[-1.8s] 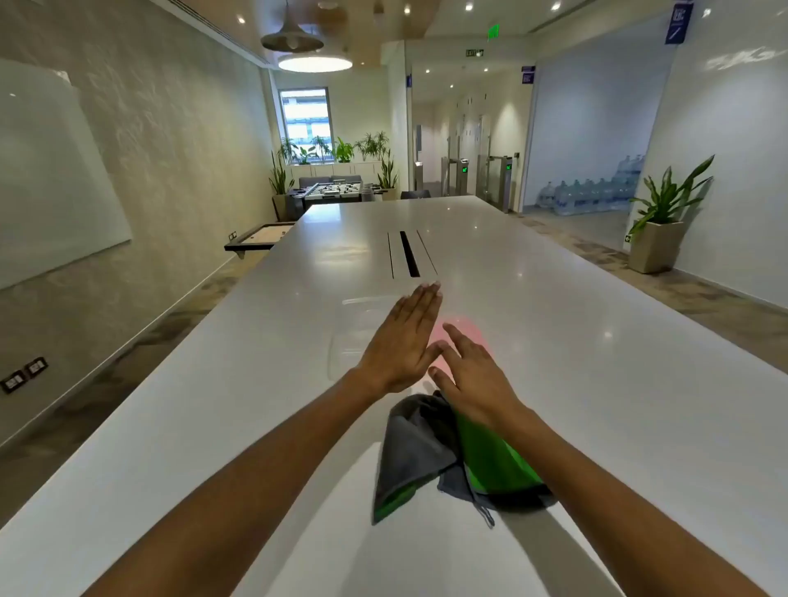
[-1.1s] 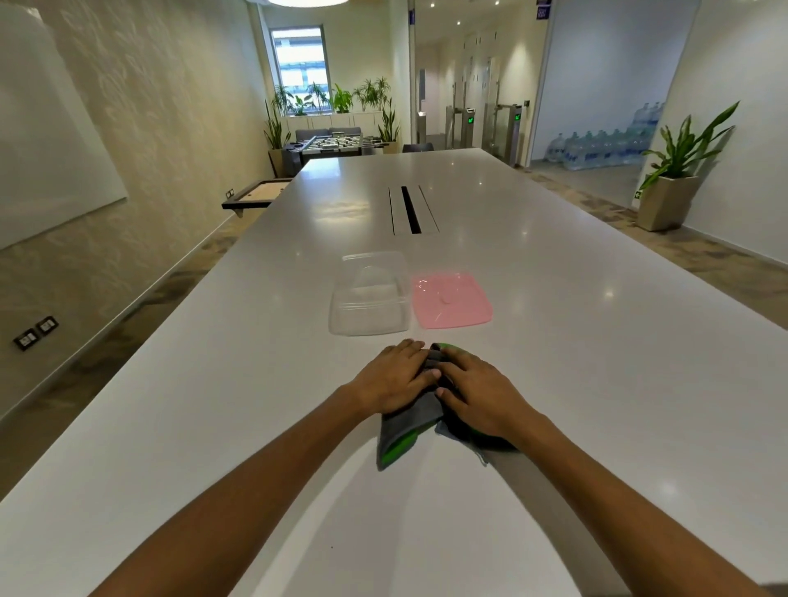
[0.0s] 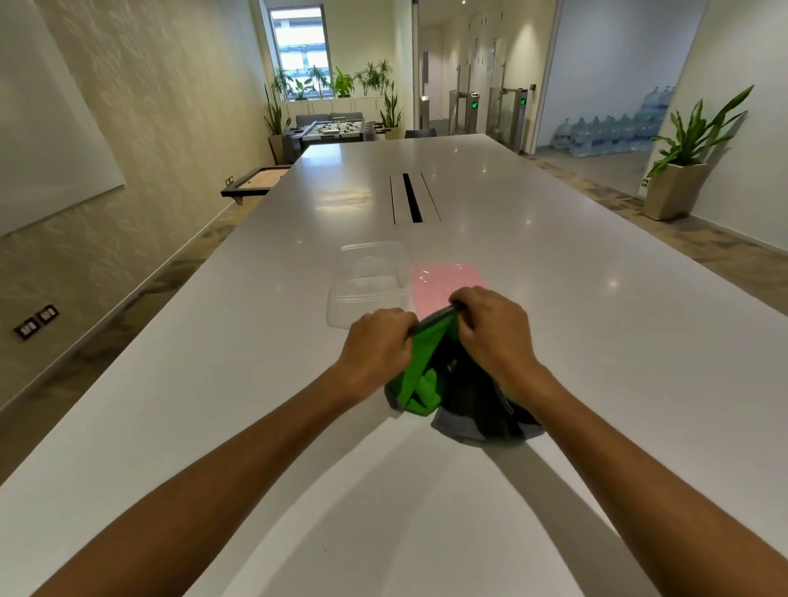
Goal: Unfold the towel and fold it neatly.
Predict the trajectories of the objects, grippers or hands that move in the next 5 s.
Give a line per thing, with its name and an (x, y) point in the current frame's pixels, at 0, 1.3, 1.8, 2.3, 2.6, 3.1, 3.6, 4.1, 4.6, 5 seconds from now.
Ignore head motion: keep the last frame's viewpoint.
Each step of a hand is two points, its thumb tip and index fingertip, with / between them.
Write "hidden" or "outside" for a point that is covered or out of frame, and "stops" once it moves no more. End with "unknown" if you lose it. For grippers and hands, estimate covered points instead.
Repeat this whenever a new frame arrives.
gray and green towel: (449, 379) (440, 399) (441, 401) (449, 404) (453, 409) (442, 412) (448, 411) (453, 421) (444, 423) (453, 425)
left hand: (414, 327)/(417, 325) (338, 443)/(347, 449) (410, 388)/(400, 352) (404, 380)/(391, 353) (363, 338)/(365, 331) (352, 334)/(357, 326) (342, 336)/(351, 322) (337, 378)/(333, 372) (394, 355)/(394, 356) (404, 379)/(399, 350)
right hand: (461, 309)/(451, 299) (556, 438)/(550, 427) (485, 405)/(481, 366) (580, 488)/(532, 410) (515, 344)/(506, 324) (506, 334)/(497, 325) (528, 326)/(518, 323) (548, 373)/(537, 369) (474, 373)/(470, 368) (420, 389)/(426, 355)

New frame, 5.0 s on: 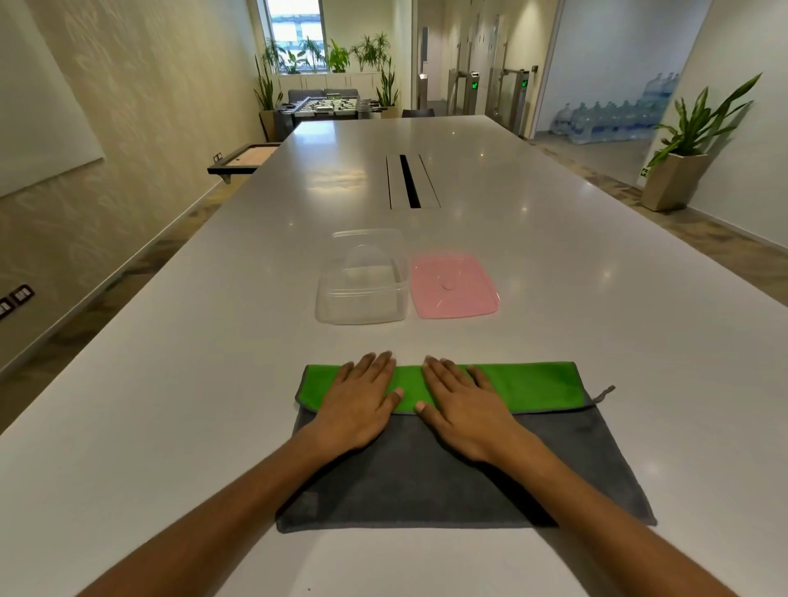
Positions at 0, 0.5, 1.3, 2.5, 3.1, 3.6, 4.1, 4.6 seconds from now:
gray and green towel: (453, 441) (448, 441) (449, 442) (450, 428) (452, 425) (446, 426) (447, 418) (441, 410)
left hand: (399, 386)/(394, 353) (374, 387)/(355, 350) (408, 453)/(404, 403) (328, 473)/(344, 460) (342, 401)/(346, 406) (320, 432)/(320, 429) (321, 406)/(320, 408) (347, 386)/(343, 372)
right hand: (418, 403)/(424, 360) (488, 393)/(495, 352) (494, 468)/(490, 399) (556, 506)/(544, 482) (481, 491)/(481, 450) (557, 491)/(542, 458) (585, 412)/(581, 408) (533, 396)/(540, 371)

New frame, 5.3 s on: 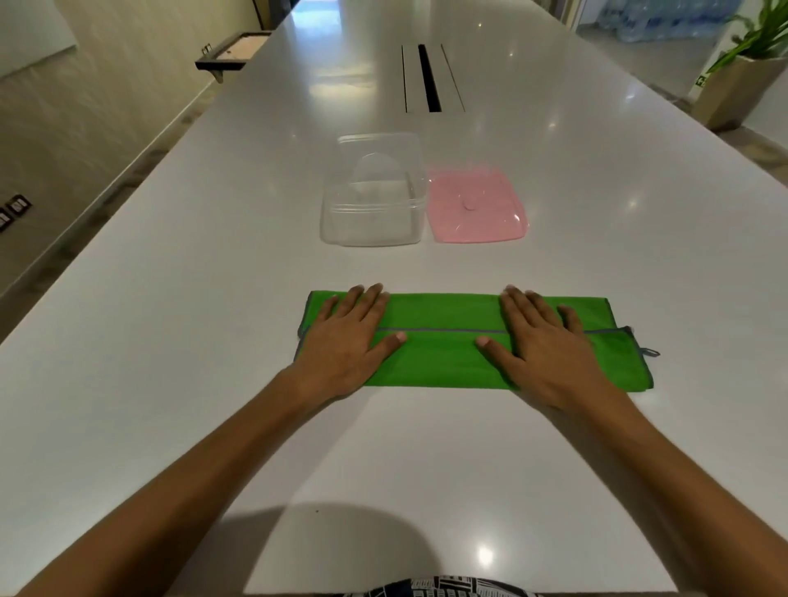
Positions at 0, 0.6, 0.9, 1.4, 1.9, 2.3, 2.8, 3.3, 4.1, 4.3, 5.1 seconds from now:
gray and green towel: (465, 340) (471, 341) (475, 341) (473, 341) (447, 338) (419, 337) (410, 338) (409, 338) (450, 337) (467, 340) (460, 341)
left hand: (399, 334)/(385, 289) (383, 320)/(357, 280) (417, 325)/(394, 284) (418, 330)/(392, 285) (416, 327)/(390, 285) (389, 322)/(370, 282) (338, 311)/(295, 284) (339, 308)/(326, 287) (472, 287)/(467, 258) (489, 289)/(481, 273) (460, 334)/(451, 298)
right hand: (485, 337)/(504, 289) (555, 317)/(590, 296) (577, 334)/(598, 308) (602, 334)/(594, 302) (527, 280)/(516, 237) (434, 306)/(440, 268) (440, 330)/(438, 298) (429, 345)/(440, 290) (481, 329)/(470, 277) (512, 321)/(492, 274) (466, 341)/(455, 302)

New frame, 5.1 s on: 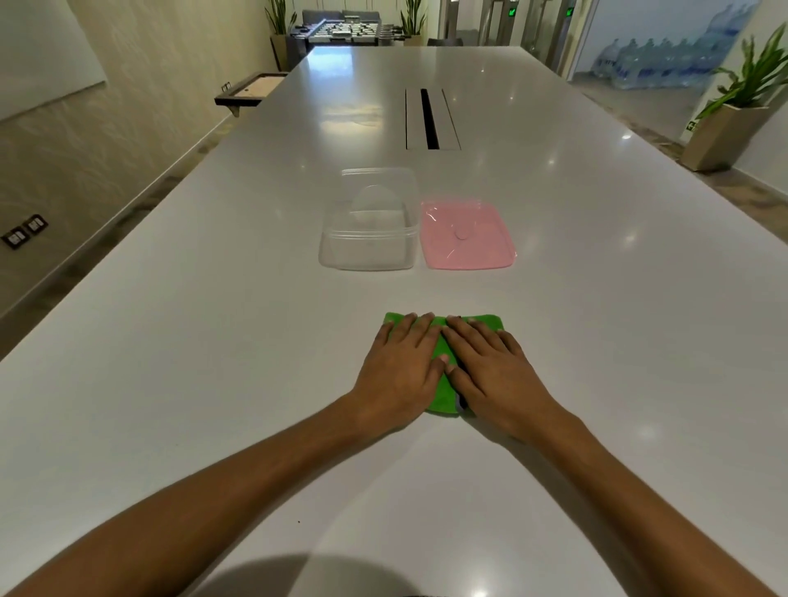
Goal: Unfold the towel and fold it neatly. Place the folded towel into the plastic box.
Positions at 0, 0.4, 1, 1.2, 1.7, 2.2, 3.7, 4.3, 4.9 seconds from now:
clear plastic box: (372, 220) (372, 220) (372, 220) (372, 220) (372, 220) (371, 217) (345, 257) stops
left hand: (444, 354)/(438, 321) (409, 322)/(411, 309) (312, 221)/(310, 216) (303, 213)/(307, 210) (309, 213)/(317, 209) (324, 222)/(315, 220) (269, 201)/(294, 213) (291, 195)/(304, 190) (380, 363)/(409, 340)
right hand: (450, 361)/(442, 325) (497, 360)/(465, 329) (453, 245)/(443, 224) (435, 211)/(431, 195) (405, 174)/(414, 167) (403, 162)/(401, 176) (406, 244)/(420, 244) (500, 327)/(458, 303) (487, 383)/(445, 354)

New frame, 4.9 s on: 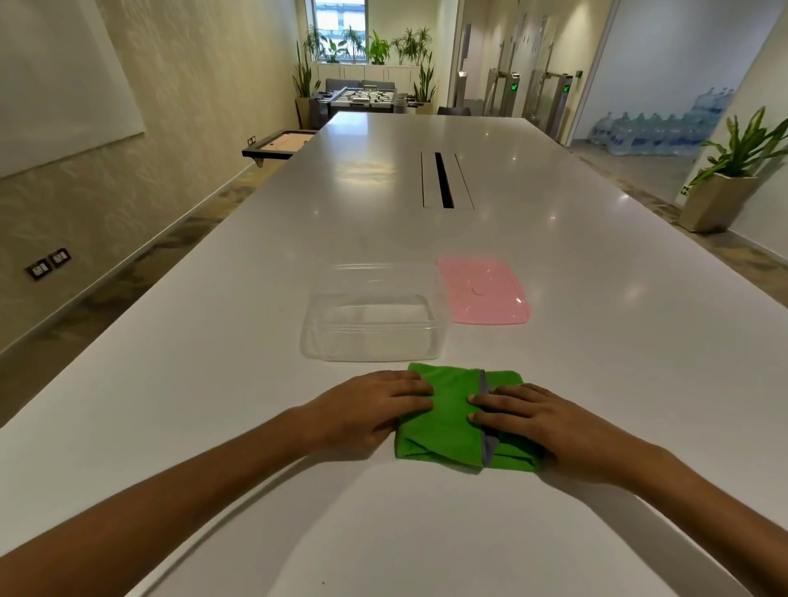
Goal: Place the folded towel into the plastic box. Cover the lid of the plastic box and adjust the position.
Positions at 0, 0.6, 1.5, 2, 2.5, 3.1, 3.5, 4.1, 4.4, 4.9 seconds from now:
gray and green towel: (465, 415) (464, 387) (387, 291) (382, 316) (379, 329) (381, 330) stops
left hand: (404, 417)/(433, 395) (400, 350)/(423, 346) (364, 273)/(350, 284) (349, 298)/(338, 288) (368, 305)/(378, 290) (384, 314)/(382, 301) (418, 243)/(421, 237) (471, 249)/(470, 237) (472, 261)/(469, 248) (461, 259)/(454, 256)
right hand: (510, 443)/(469, 411) (504, 379)/(484, 368) (419, 270)/(412, 273) (400, 274)/(403, 287) (382, 293)/(383, 283) (391, 300)/(380, 294) (461, 258)/(443, 255) (476, 316)/(477, 298) (477, 322)/(478, 299) (483, 323)/(477, 311)

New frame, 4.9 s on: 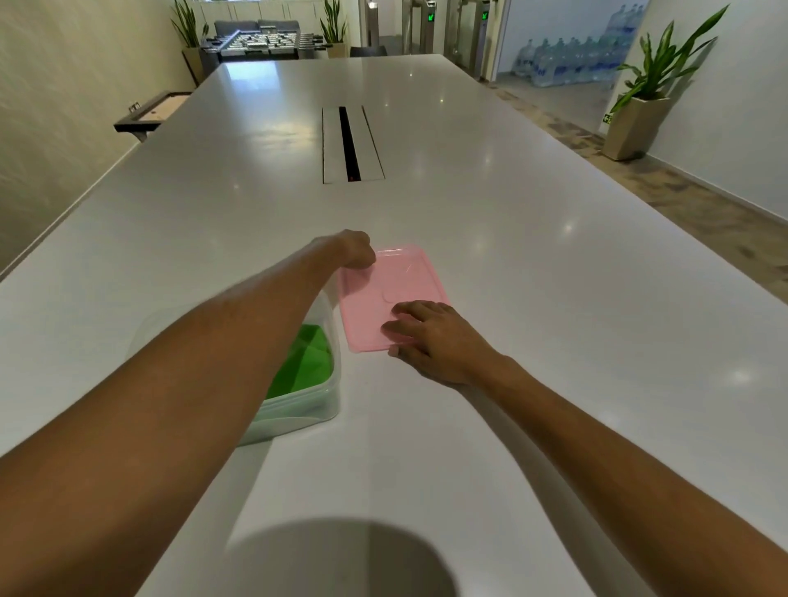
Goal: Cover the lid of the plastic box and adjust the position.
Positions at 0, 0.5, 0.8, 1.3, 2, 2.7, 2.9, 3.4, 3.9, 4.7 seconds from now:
gray and green towel: (298, 375) (298, 375) (298, 375) (298, 375) (298, 375) (298, 375) (298, 375) (298, 375) (298, 375) (259, 378)
clear plastic box: (293, 372) (293, 372) (293, 372) (293, 372) (293, 372) (293, 372) (293, 372) (293, 372) (293, 372) (255, 369)
pink plastic lid: (392, 295) (385, 275) (362, 236) (195, 161) (191, 331) (218, 358) (217, 357) (222, 360) (217, 362) (214, 369)
left hand: (365, 255)/(359, 250) (353, 212)/(353, 219) (314, 184)/(327, 186) (105, 93)/(171, 115) (113, 247)/(146, 270) (150, 303)/(159, 315) (149, 305)/(160, 313) (153, 305)/(164, 311) (150, 304)/(159, 308) (128, 306)/(191, 330)
right hand: (394, 347)/(388, 328) (399, 328)/(392, 312) (405, 277)/(400, 266) (326, 207)/(314, 181) (297, 258)/(313, 223) (303, 296)/(324, 281) (317, 292)/(329, 302) (324, 293)/(334, 310) (329, 318)/(338, 345) (315, 370)/(337, 356)

